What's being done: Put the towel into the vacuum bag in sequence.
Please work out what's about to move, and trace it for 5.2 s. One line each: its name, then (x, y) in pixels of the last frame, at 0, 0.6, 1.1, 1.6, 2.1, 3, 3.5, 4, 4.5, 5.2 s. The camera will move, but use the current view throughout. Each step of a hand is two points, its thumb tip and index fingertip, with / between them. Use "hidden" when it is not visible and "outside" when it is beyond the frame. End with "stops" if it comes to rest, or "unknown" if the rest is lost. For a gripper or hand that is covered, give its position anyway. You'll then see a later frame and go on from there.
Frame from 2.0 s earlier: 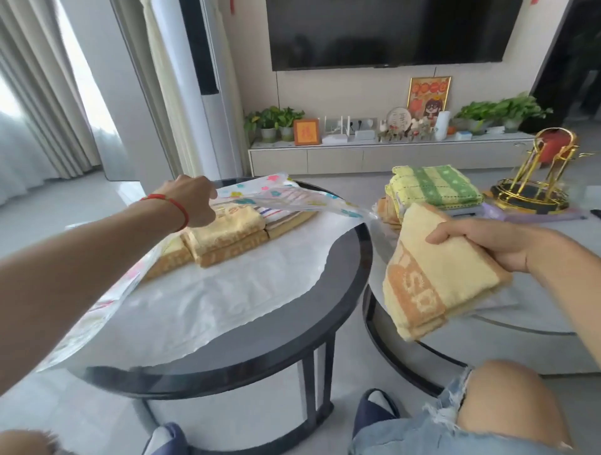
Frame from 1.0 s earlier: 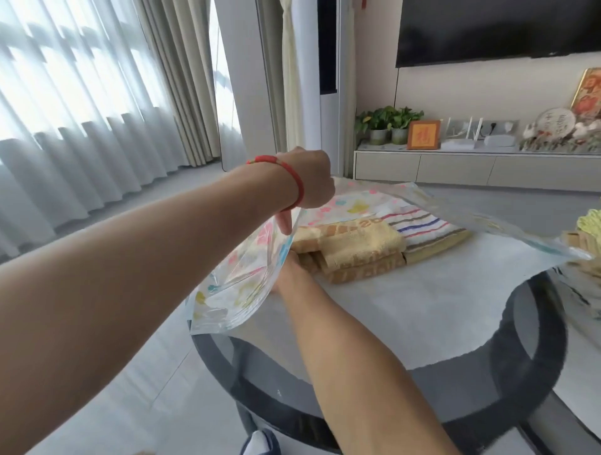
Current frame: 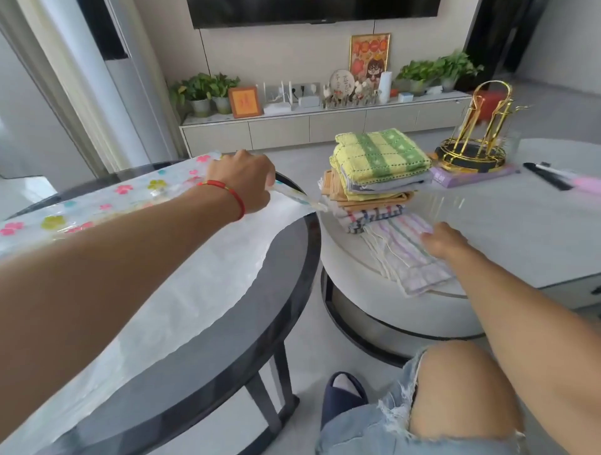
clear flower-print vacuum bag: (141, 249) (142, 296) (125, 290) (126, 286) (120, 260) (115, 269) (107, 278) (110, 272) (129, 243) (109, 262)
white towel with pastel stripes: (408, 251) (348, 271) (227, 225) (234, 212) (222, 249) stops
yellow and green checked towel: (380, 155) (380, 155) (380, 155) (380, 155) (380, 155) (371, 157) (205, 220) (233, 205) (230, 218) (230, 218)
grey towel: (385, 183) (385, 183) (385, 183) (385, 183) (385, 183) (385, 183) (385, 183) (385, 183) (376, 165) (384, 153)
left hand: (261, 188)/(273, 180) (243, 164)/(251, 162) (216, 147)/(215, 151) (224, 154)/(221, 162) (259, 177)/(266, 169) (243, 164)/(226, 178) (231, 141)/(217, 157) (235, 146)/(219, 168) (266, 183)/(272, 186) (212, 194)/(213, 187)
right hand: (427, 235)/(443, 231) (361, 232)/(336, 237) (246, 221)/(261, 228) (223, 237)/(237, 218) (336, 162)/(338, 174) (379, 139)/(355, 135) (221, 217)/(216, 207) (233, 230)/(235, 233) (402, 161)/(413, 157) (390, 143)/(380, 143)

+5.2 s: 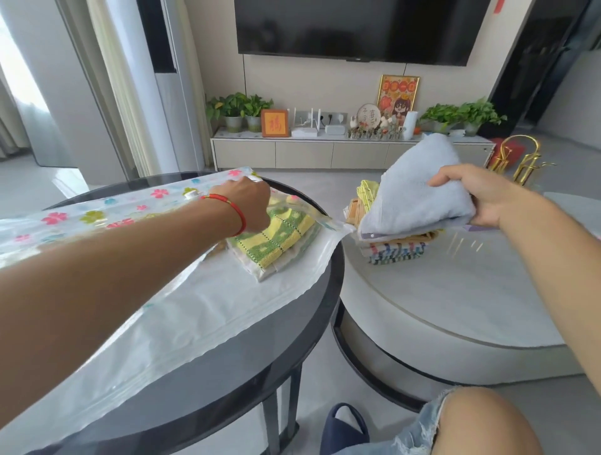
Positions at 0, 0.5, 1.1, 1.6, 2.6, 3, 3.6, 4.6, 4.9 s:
clear flower-print vacuum bag: (155, 263) (139, 287) (144, 283) (151, 280) (176, 236) (176, 234) (138, 277) (132, 277) (131, 263)
grey towel: (418, 192) (197, 285) (185, 252) (176, 282) (201, 281) stops
yellow and green checked towel: (368, 194) (368, 194) (368, 194) (368, 194) (391, 204) (394, 203) (312, 291) (86, 305) (77, 322)
left hand: (255, 211)/(256, 204) (197, 172)/(179, 177) (198, 175)/(182, 179) (203, 185)/(183, 193) (294, 224)/(299, 208) (282, 222)/(291, 207) (123, 247)/(120, 239) (63, 211)/(35, 221) (80, 228)/(51, 224)
right hand: (427, 185)/(416, 183) (212, 277)/(203, 287) (201, 274)/(193, 280) (151, 310)/(162, 285) (420, 204)/(435, 195) (405, 193)/(404, 193) (338, 256)/(302, 256) (16, 346)/(51, 311) (56, 357)/(87, 302)

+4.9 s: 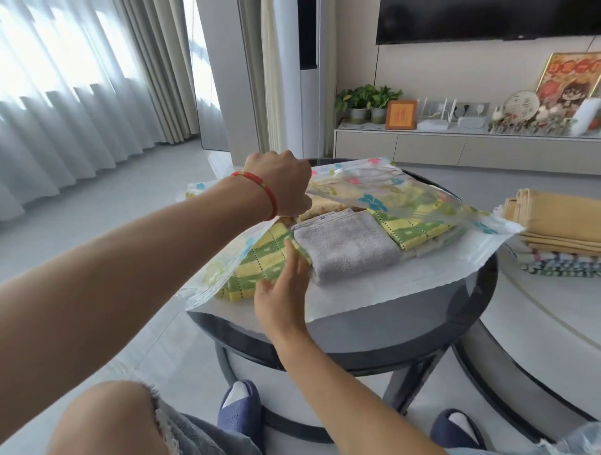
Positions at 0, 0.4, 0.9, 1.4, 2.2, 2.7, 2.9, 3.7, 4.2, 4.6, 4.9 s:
clear flower-print vacuum bag: (333, 220) (339, 229) (346, 218) (340, 217) (335, 236) (338, 233) (338, 231) (341, 226) (351, 207) (325, 227) (315, 229)
yellow and green checked towel: (258, 263) (272, 272) stops
plain orange towel: (559, 220) (559, 220) (565, 219) (577, 213) (347, 244) (362, 213) (361, 219) (362, 241) stops
white towel with red, brown and blue stripes: (554, 257) (554, 257) (554, 257) (554, 257) (554, 257) (554, 257) (554, 257) (554, 229) (555, 230) (589, 254) (501, 297)
left hand: (304, 189)/(291, 183) (366, 203)/(372, 188) (448, 224)/(462, 201) (426, 207)/(432, 193) (410, 160)/(424, 150) unknown
right hand: (268, 280)/(285, 247) (335, 295)/(322, 295) outside (590, 205)/(588, 203) (372, 237)/(351, 248) (357, 221)/(355, 221) (355, 225)/(356, 228) outside (578, 227)/(576, 231) outside/(596, 233) (542, 289)/(498, 274)

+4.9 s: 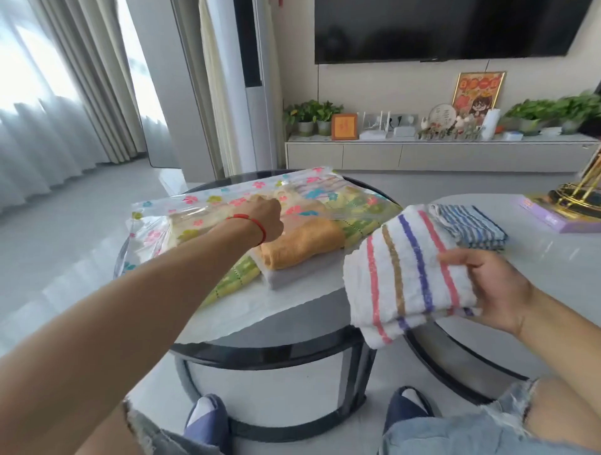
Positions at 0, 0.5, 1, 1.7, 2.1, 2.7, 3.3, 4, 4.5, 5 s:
clear flower-print vacuum bag: (258, 235) (275, 229) (280, 229) (278, 218) (296, 212) (275, 225) (273, 243) (276, 240) (293, 215) (295, 215)
white towel with red, brown and blue stripes: (408, 274) (217, 233) (214, 251) hidden hidden hidden (188, 261) stops
blue striped towel: (470, 223) (470, 223) (470, 223) (470, 223) (464, 219) (506, 228) (315, 204) (307, 213) stops
green striped towel: (484, 246) (484, 246) (484, 246) (484, 246) (484, 246) (484, 246) (484, 246) (484, 246) (458, 232) (471, 236)
left hand: (274, 221)/(270, 223) (233, 158)/(263, 147) (245, 166)/(274, 154) (369, 209)/(391, 198) (395, 223)/(410, 213) (335, 216)/(337, 208) (317, 153)/(317, 163) (344, 174)/(354, 163) (384, 221)/(405, 204) (372, 224)/(393, 199)
right hand: (432, 263)/(405, 256) (227, 242)/(216, 231) (182, 271)/(186, 262) (480, 241)/(477, 249) (473, 226)/(493, 227) (519, 226)/(483, 222) (311, 211)/(302, 202) (376, 255)/(377, 266) (478, 233)/(503, 233) (471, 244)/(462, 239)

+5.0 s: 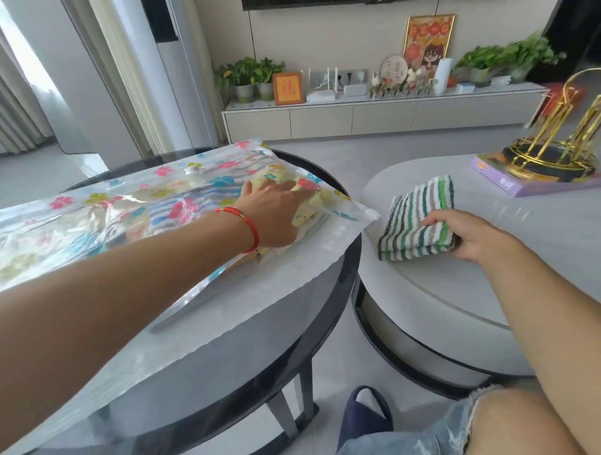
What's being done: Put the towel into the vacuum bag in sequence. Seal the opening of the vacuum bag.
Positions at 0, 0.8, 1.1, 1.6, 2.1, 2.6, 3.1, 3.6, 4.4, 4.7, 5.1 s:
clear flower-print vacuum bag: (169, 225) (115, 267) (96, 278) (99, 267) (116, 272) (108, 258) (91, 262) (113, 253) (142, 249) (146, 252) (143, 254)
green striped towel: (418, 220) (86, 349) (33, 263) (79, 274) (43, 264) stops
left hand: (286, 224)/(314, 184) outside/(22, 222) outside (12, 221)/(9, 230) (178, 319)/(195, 276) (133, 300)/(163, 269) (140, 314)/(164, 285) (113, 342)/(144, 299) (348, 276)/(341, 293) (344, 279)/(330, 295) (332, 282)/(324, 297)
right hand: (420, 227)/(411, 221) (119, 320)/(100, 320) (19, 269)/(35, 256) (24, 292)/(48, 289) (264, 291)/(257, 291) (174, 325)/(168, 290) (287, 277)/(285, 262) (311, 299)/(302, 279) (350, 270)/(360, 284) (351, 266)/(363, 284) (334, 275)/(346, 300)

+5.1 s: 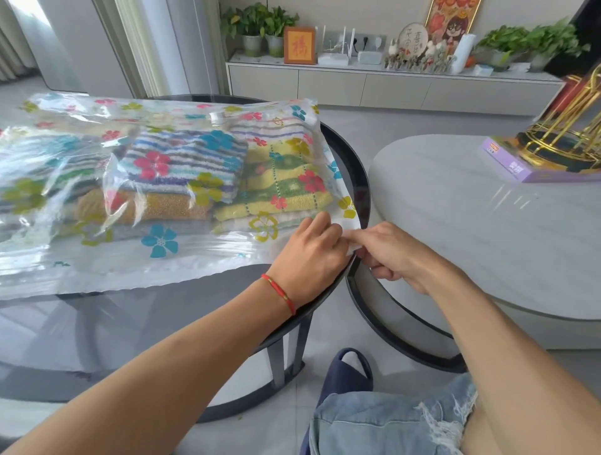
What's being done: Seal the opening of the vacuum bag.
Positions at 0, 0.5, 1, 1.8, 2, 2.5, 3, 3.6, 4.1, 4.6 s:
clear flower-print vacuum bag: (150, 188) (142, 194) (138, 191) (111, 188) (119, 192) (108, 195) (117, 201) (109, 211) (101, 215) (100, 217)
left hand: (343, 239)/(332, 254) (335, 243)/(321, 251) (277, 251)/(270, 244) (245, 254)/(233, 256) (192, 257)/(183, 253) (150, 268)/(143, 265) (60, 294)/(54, 283) outside outside outside
right hand: (344, 234)/(355, 258) (357, 239)/(375, 257) (366, 246)/(383, 259) (317, 251)/(309, 252) (339, 252)/(330, 247) (194, 268)/(189, 262) (244, 264)/(234, 260) (118, 280)/(108, 283) (10, 342)/outside outside

